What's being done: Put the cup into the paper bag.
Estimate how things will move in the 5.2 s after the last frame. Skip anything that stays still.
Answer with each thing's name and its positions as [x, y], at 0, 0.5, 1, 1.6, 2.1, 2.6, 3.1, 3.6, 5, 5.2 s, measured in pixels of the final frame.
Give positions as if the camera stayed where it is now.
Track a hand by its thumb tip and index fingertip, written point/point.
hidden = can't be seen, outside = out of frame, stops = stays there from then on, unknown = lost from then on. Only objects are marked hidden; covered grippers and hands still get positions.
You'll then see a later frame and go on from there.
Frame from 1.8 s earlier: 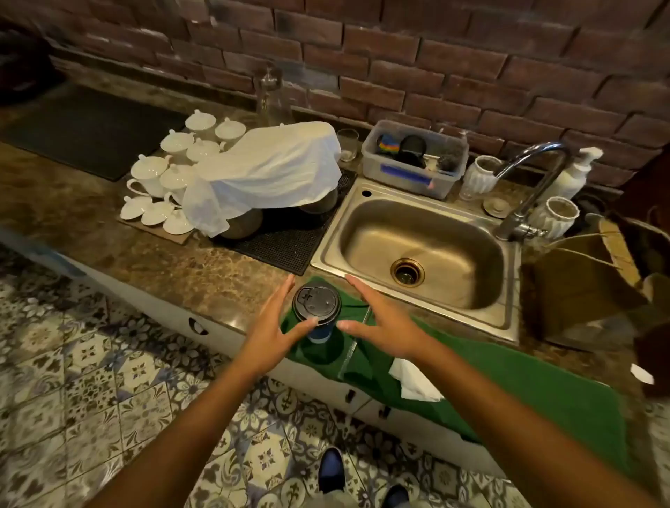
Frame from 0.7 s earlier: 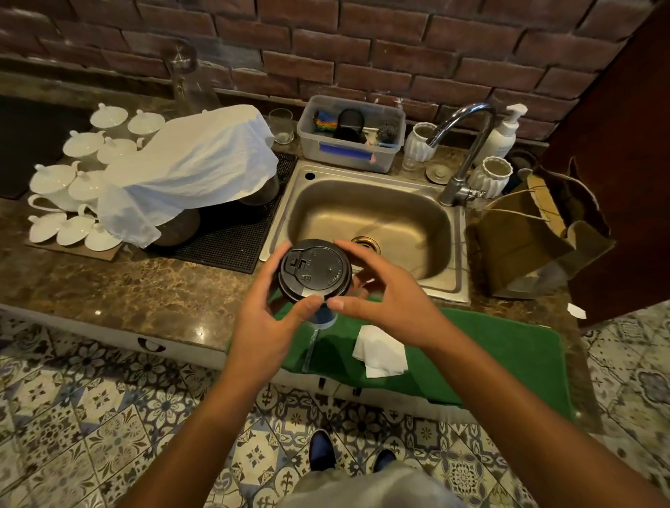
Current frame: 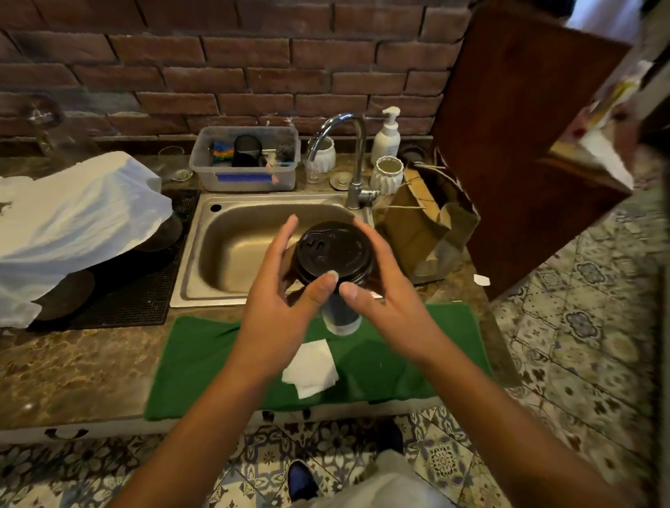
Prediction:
blue takeaway cup with black lid: [336, 272] [468, 224] [524, 214] [517, 188] [553, 206] [559, 259] [508, 250] [488, 253] [414, 244] [427, 255]
brown paper bag with handles: [429, 227] [429, 227] [429, 227] [432, 221] [440, 252] [426, 314] [434, 332] [437, 324] [424, 351] [418, 334]
left hand: [334, 275]/[298, 216] [477, 223]/[429, 179] [444, 198]/[422, 175] [437, 205]/[435, 205] [436, 243]/[437, 233] [415, 304]/[427, 305] [429, 308]/[438, 312] [426, 301]/[443, 295] [410, 292]/[424, 289] [405, 292]/[418, 291]
right hand: [335, 284]/[355, 219] [452, 254]/[472, 181] [516, 228]/[526, 181] [503, 195]/[531, 158] [539, 213]/[565, 171] [544, 267]/[584, 224] [495, 268]/[538, 218] [468, 280]/[505, 218] [411, 278]/[416, 220] [416, 285]/[426, 225]

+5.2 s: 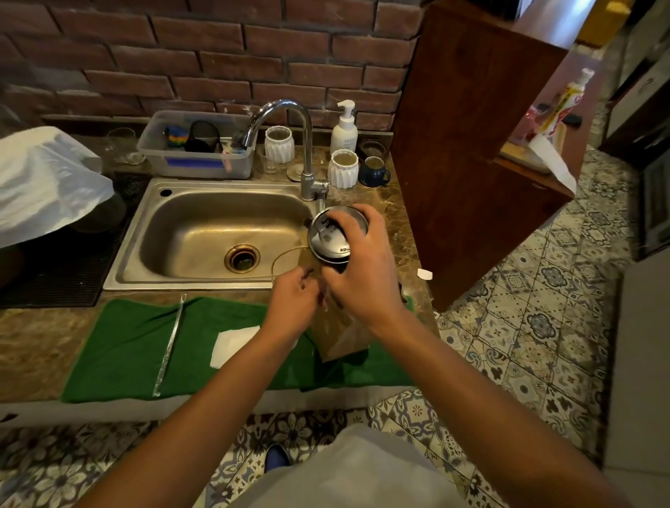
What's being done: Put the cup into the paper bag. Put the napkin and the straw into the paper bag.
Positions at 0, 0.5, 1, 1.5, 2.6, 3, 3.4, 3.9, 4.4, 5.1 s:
blue takeaway cup with black lid: [336, 238] [337, 252] [324, 266] [319, 260] [366, 253] stops
brown paper bag with handles: [341, 319] [346, 305] [340, 289] [335, 287] [340, 283] [346, 279] [367, 273] [379, 276] [374, 266] [374, 266]
left hand: [319, 275]/[333, 275] [314, 278]/[329, 266] [301, 282]/[314, 268] [296, 278]/[310, 265] [300, 273]/[308, 258] [310, 267]/[315, 250] [329, 263]/[327, 242] [348, 260]/[336, 240] [335, 250]/[320, 219] [161, 346]/[149, 330]
right hand: [325, 267]/[334, 208] [340, 283]/[324, 224] [325, 285]/[312, 234] [323, 275]/[310, 232] [362, 232]/[373, 189] [399, 204]/[393, 242] [441, 199]/[427, 234] [435, 220]/[431, 235] [401, 200]/[411, 171] [225, 335]/[238, 303]

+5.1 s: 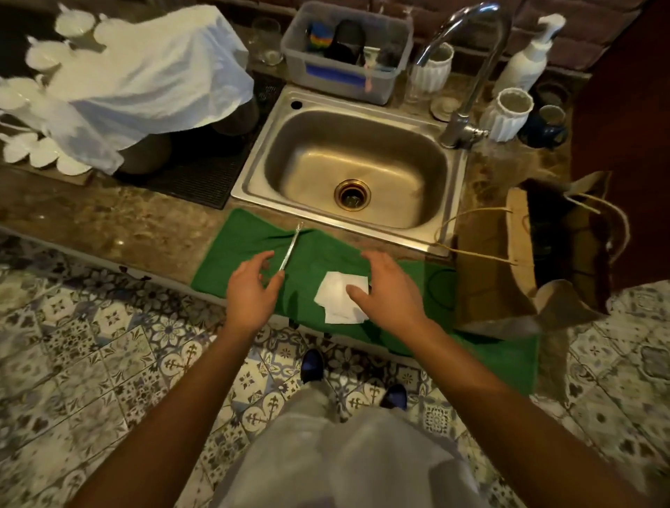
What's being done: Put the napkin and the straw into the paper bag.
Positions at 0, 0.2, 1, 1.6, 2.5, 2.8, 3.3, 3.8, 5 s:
white paper napkin: [341, 297] [341, 296] [342, 281] [473, 213] [570, 255] [558, 275] [536, 270] [532, 289] [532, 289]
straw in clear wrapper: [289, 251] [289, 251] [289, 257] [382, 182] [505, 197] [499, 200] [498, 203] [498, 215] [611, 203]
left hand: [281, 273]/[272, 253] [279, 279]/[268, 258] [276, 272]/[273, 278] [387, 202]/[399, 179] [530, 235]/[523, 202] [513, 227]/[516, 194] [507, 234]/[514, 199] [509, 238]/[521, 201] [506, 242]/[524, 192]
right hand: [346, 284]/[361, 253] [349, 292]/[378, 276] [351, 289]/[359, 292] [510, 231]/[507, 193] [590, 262]/[575, 252] [592, 277]/[583, 286] [550, 280]/[531, 270] [563, 225]/[547, 237] [627, 191]/[611, 202]

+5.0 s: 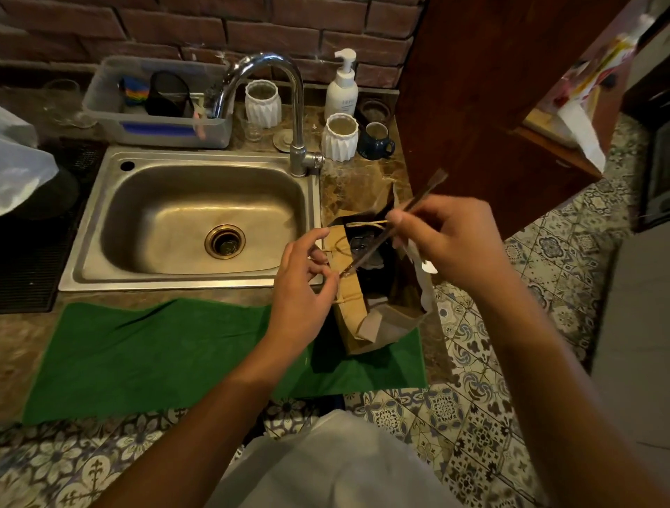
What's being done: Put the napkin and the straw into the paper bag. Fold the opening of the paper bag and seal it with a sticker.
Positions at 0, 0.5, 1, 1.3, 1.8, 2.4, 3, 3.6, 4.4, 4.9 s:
brown paper bag with handles: [377, 274] [383, 277] [385, 277] [380, 279] [387, 285] [386, 271] [391, 277] [400, 311] [379, 321] [377, 318]
left hand: [336, 272]/[328, 227] [335, 269]/[327, 226] [336, 266]/[335, 230] [333, 275]/[317, 246] [381, 339]/[361, 297] [380, 310]/[385, 275] [289, 266]/[299, 248] [342, 257]/[352, 222] [322, 273]/[343, 260] [312, 260]/[342, 265]
right hand: [395, 214]/[391, 224] [395, 269]/[391, 256] [402, 262]/[424, 263] [401, 265]/[414, 266] [412, 261]/[410, 278] [378, 308]/[385, 268] [420, 288]/[416, 245] [430, 292]/[423, 264] [418, 292]/[410, 265] [421, 288]/[416, 266]

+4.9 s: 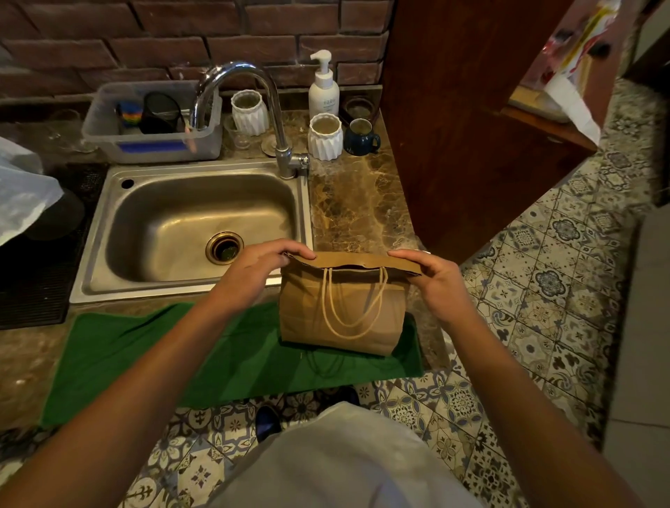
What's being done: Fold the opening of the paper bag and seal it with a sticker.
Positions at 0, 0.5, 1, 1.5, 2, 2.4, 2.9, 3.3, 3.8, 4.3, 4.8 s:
left hand: [287, 253]/[314, 255] [349, 276]/[342, 255] [342, 268]/[334, 257] [343, 286]/[337, 255] [316, 286]/[313, 261] [313, 279]/[310, 258] [315, 283]/[306, 253] [336, 278]/[328, 259] [330, 276]/[321, 267] [332, 271]/[323, 262] [333, 265]/[324, 260]
right hand: [402, 274]/[392, 252] [402, 276]/[394, 255] [401, 288]/[398, 258] [357, 288]/[356, 257] [354, 280]/[360, 251] [339, 262]/[342, 249] [343, 269]/[346, 254] [339, 269]/[342, 250] [345, 280]/[360, 265] [351, 267]/[362, 260] [355, 262]/[365, 250]

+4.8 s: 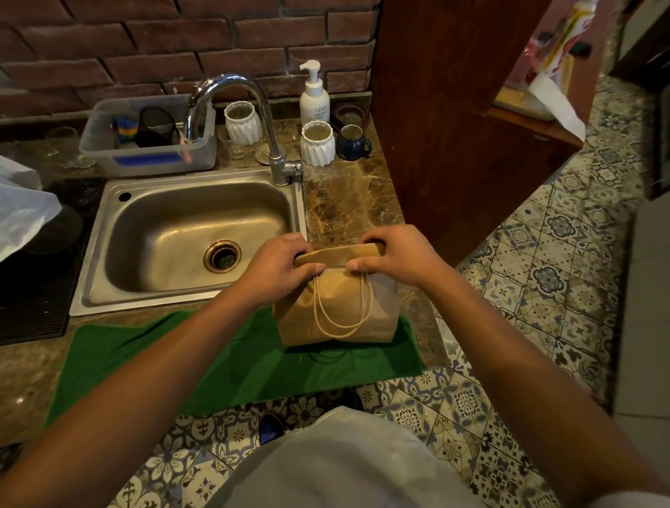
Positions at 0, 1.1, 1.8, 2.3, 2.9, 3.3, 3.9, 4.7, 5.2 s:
brown paper bag with handles: [337, 296] [340, 283] [329, 279] [328, 284] [328, 287] [329, 286] [328, 286] [336, 305] [337, 304]
small white sticker: hidden [415, 255] [368, 225] [326, 271] [326, 280] [325, 279] [322, 276] [332, 287] [335, 289]
left hand: [326, 267]/[318, 262] [315, 266]/[304, 270] [311, 272]/[301, 280] [313, 279]/[305, 288] [316, 284]/[306, 296] [315, 285]/[305, 295] [313, 280]/[302, 289] [322, 284]/[305, 282] [337, 280]/[323, 275]
right hand: [347, 263]/[357, 251] [416, 256]/[419, 260] [365, 238]/[365, 237] [324, 275]/[327, 279] [319, 276]/[328, 297] [322, 283]/[342, 302] [318, 286]/[351, 295] [333, 284]/[333, 264] [337, 286]/[351, 271]

